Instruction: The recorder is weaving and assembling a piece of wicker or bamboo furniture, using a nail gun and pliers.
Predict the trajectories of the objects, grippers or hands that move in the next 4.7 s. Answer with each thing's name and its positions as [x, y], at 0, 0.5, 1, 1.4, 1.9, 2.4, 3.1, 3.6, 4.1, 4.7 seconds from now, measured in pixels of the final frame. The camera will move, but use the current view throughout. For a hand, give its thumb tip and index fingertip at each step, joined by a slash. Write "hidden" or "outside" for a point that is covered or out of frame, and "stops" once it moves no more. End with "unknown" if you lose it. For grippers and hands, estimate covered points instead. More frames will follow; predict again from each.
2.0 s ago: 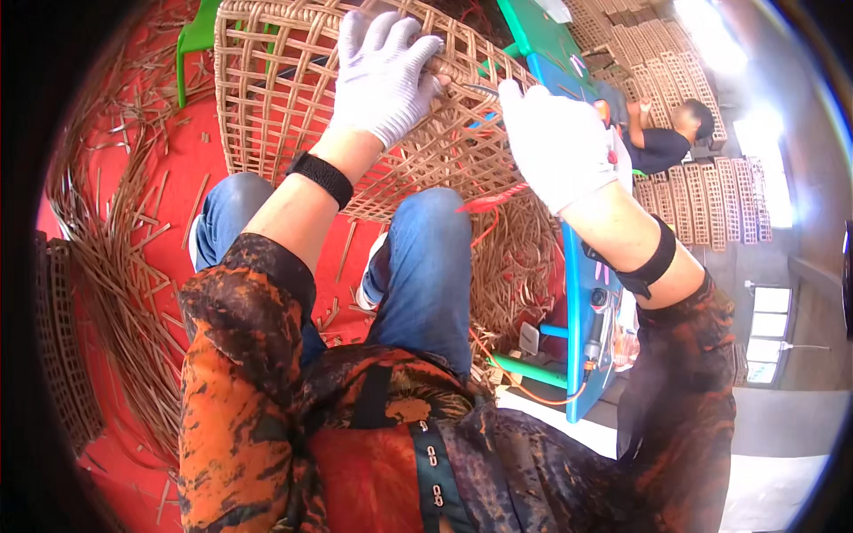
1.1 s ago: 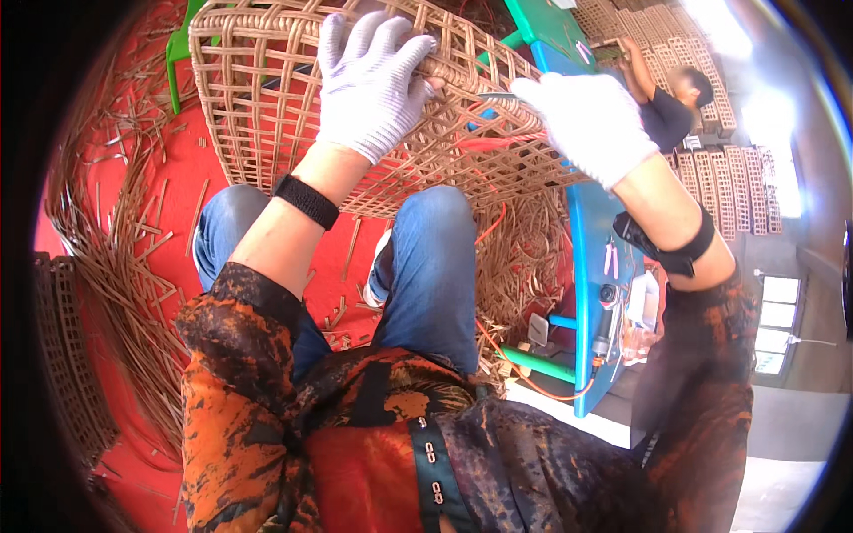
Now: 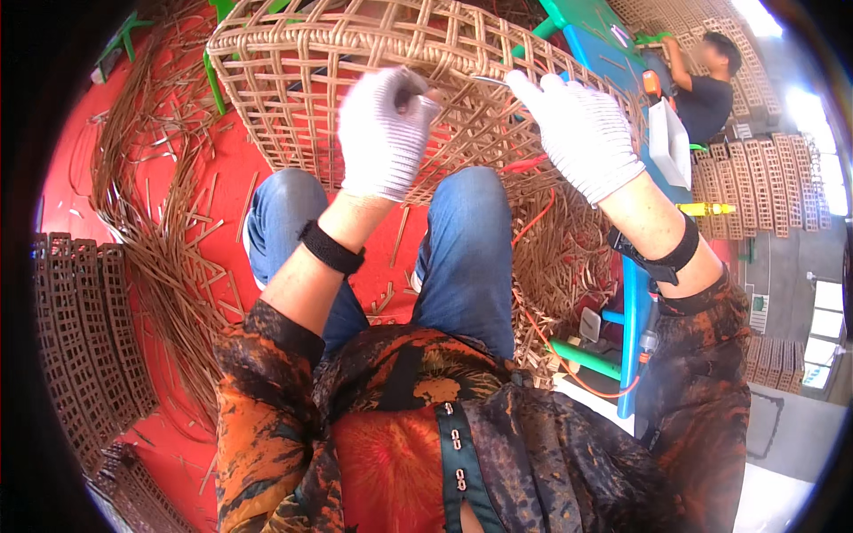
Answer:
metal weaving awl with red cord: [503, 83] [486, 93] [491, 91] [514, 68] [498, 61] [503, 61] [512, 50] [508, 61] [502, 51] [500, 51]
left hand: [430, 95]/[419, 87] [446, 70]/[430, 36] [443, 62]/[430, 16] [444, 60]/[433, 16] [444, 64]/[434, 18] [452, 64]/[440, 20] [450, 62]/[440, 17] [447, 59]/[439, 16] [448, 56]/[432, 28] [455, 60]/[434, 29]
right hand: [543, 106]/[523, 76] [515, 130]/[509, 89] [524, 127]/[510, 88] [560, 87]/[534, 64] [528, 66]/[507, 46] [548, 80]/[540, 77] [560, 66]/[548, 53] [545, 80]/[537, 69] [540, 70]/[531, 56] [540, 69]/[530, 55]

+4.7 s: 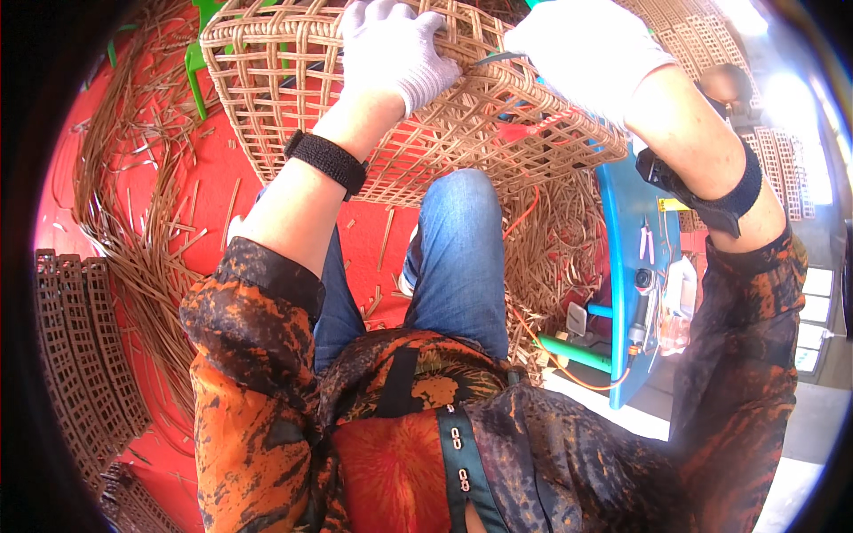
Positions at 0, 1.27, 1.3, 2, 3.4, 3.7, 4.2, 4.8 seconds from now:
woven wicker furniture panel: [420, 107] [418, 106] [416, 105] [421, 101] [453, 108] [448, 114] [436, 128] [421, 79]
metal weaving awl with red cord: [504, 56] [501, 51] [499, 50] [509, 115] [534, 252] [584, 224] [648, 228] [647, 229]
left hand: [448, 62]/[428, 30] [435, 64]/[429, 36] [434, 65]/[429, 38] [433, 68]/[441, 27] [433, 70]/[462, 51] [442, 66]/[462, 46] [438, 48]/[444, 40] outside
right hand: [543, 75]/[534, 61] [523, 52]/[505, 37] [525, 53]/[507, 43] [519, 126]/[509, 105] [526, 258]/[535, 261] [571, 229]/[577, 219] [648, 215]/[656, 208] [564, 148]/[561, 139]

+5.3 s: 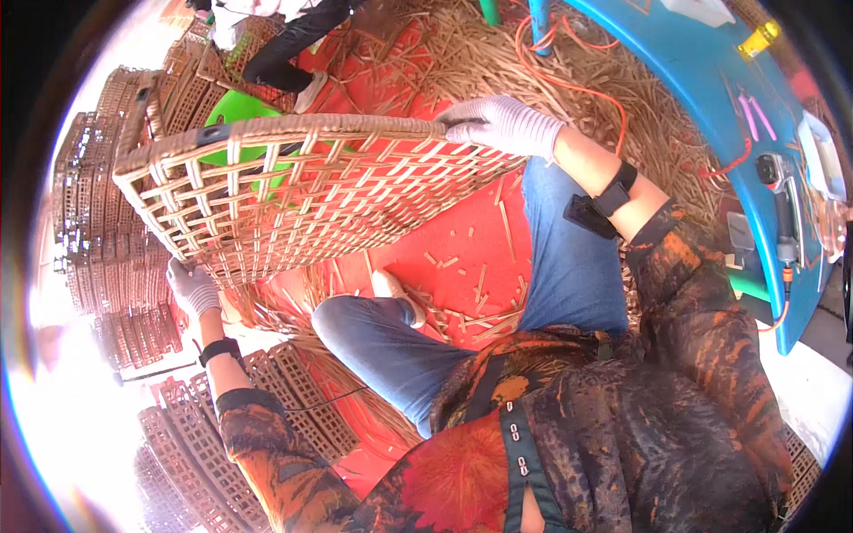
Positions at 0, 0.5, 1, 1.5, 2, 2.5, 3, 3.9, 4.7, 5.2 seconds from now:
woven wicker furniture panel: [300, 193] [271, 236] [283, 298] [296, 331] [289, 328] [305, 327] [336, 314] [339, 323] [200, 151] [289, 321]
left hand: [192, 266]/[183, 256] [188, 271]/[174, 263] [197, 339]/[183, 336] [192, 365]/[183, 363] [193, 376]/[186, 374] [199, 380]/[194, 378] [199, 381]/[198, 379] [204, 377]/[207, 374] [221, 332]/[228, 323] [301, 372]/[301, 363]
right hand: [449, 136]/[439, 123] [453, 216]/[436, 195] [434, 325]/[412, 299] [421, 350]/[401, 338] [423, 345]/[400, 332] [420, 340]/[398, 329] [411, 337]/[387, 324] [447, 210]/[468, 221] unknown

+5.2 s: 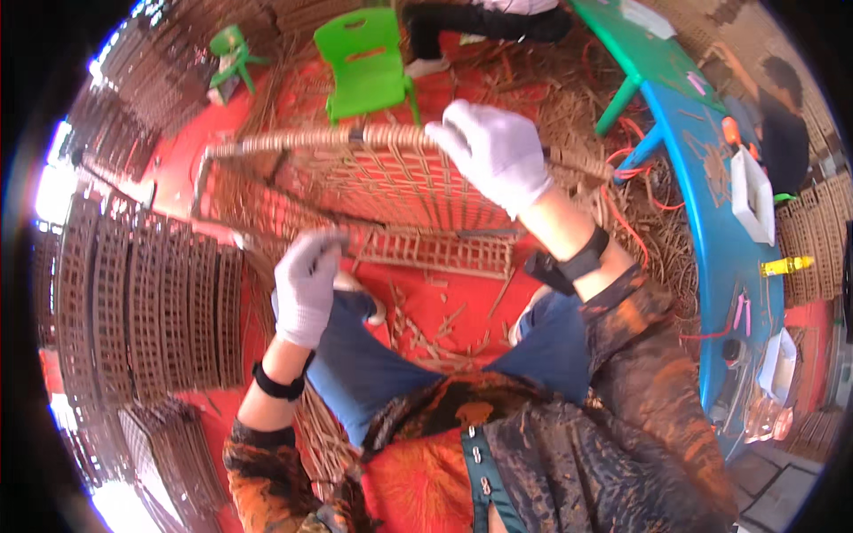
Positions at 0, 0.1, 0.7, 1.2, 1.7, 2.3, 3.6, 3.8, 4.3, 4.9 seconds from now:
woven wicker furniture panel: [393, 193] [373, 203] [375, 217] [388, 171] [378, 172] [375, 172] [414, 273] [416, 275] [423, 270] [427, 270]
left hand: [329, 252]/[339, 244] [313, 226]/[324, 211] [328, 185]/[322, 164] [353, 108]/[345, 99] [365, 100]/[355, 95] [359, 119]/[347, 105] [391, 312]/[389, 299] [397, 315]/[398, 303] [404, 325]/[399, 305] [413, 338]/[403, 316]
right hand: [432, 151]/[459, 134] [414, 162]/[434, 140] [475, 182]/[480, 153] [440, 154]/[439, 134] [427, 95]/[422, 97] [407, 143]/[398, 134] [514, 342]/[505, 304] [520, 343]/[508, 307] [527, 335]/[511, 307] [523, 336]/[514, 296]

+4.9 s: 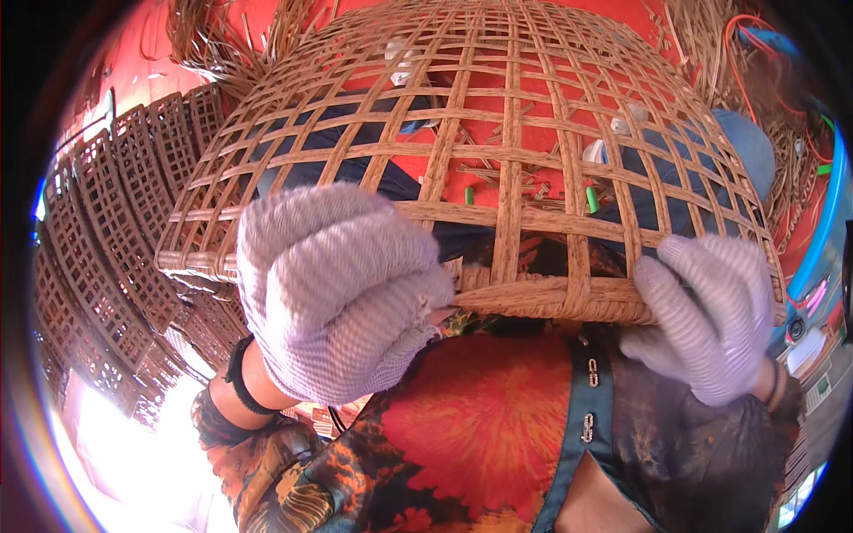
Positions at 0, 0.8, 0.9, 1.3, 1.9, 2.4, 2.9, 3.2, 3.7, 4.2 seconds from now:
woven wicker furniture panel: [473, 140] [437, 124] [432, 125] [507, 146] [649, 135] [637, 128] [595, 127] [554, 143] [436, 135] [432, 125]
metal weaving awl with red cord: hidden hidden hidden hidden [817, 274] [817, 274] [800, 282] [839, 274] [602, 265] [592, 306]
left hand: [442, 305]/[417, 284] [410, 311]/[425, 305] [409, 309]/[424, 301] [430, 282]/[415, 280] [433, 243]/[368, 212] [429, 234]/[353, 212] [348, 206]/[326, 191] [408, 260]/[401, 252] [440, 287]/[451, 286] [436, 293]/[454, 294]
right hand: [639, 328]/[657, 260] [449, 253]/[459, 242] [463, 247]/[468, 231] [774, 140]/[756, 110] [800, 357]/[798, 359] [813, 292]/[815, 295] [807, 267]/[806, 273] unknown

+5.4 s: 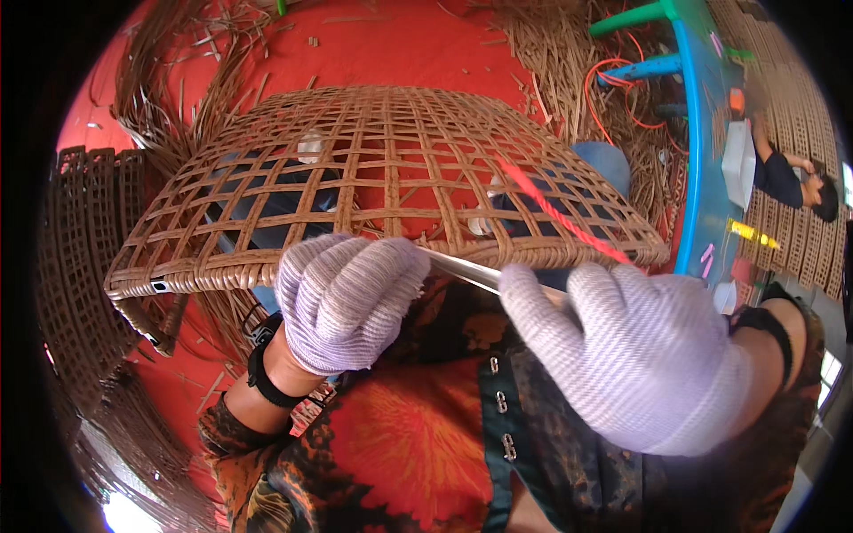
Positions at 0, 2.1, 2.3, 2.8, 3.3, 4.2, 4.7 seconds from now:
woven wicker furniture panel: [380, 173] [381, 176] [393, 170] [386, 167] [371, 170] [357, 180] [375, 180]
metal weaving awl with red cord: [482, 276] [522, 237] [523, 212] [512, 229] [503, 235] [492, 277] [542, 226]
left hand: [398, 287]/[417, 265] [401, 295]/[413, 272] [406, 299]/[413, 279] [398, 281]/[414, 279] [398, 282]/[420, 274] [409, 268]/[431, 248] [406, 265]/[426, 248]
right hand: [565, 322]/[539, 271] [607, 246]/[571, 208] [601, 228]/[563, 188] [596, 213]/[552, 171] [603, 219]/[555, 172] [603, 319]/[560, 258] [593, 269]/[579, 225]

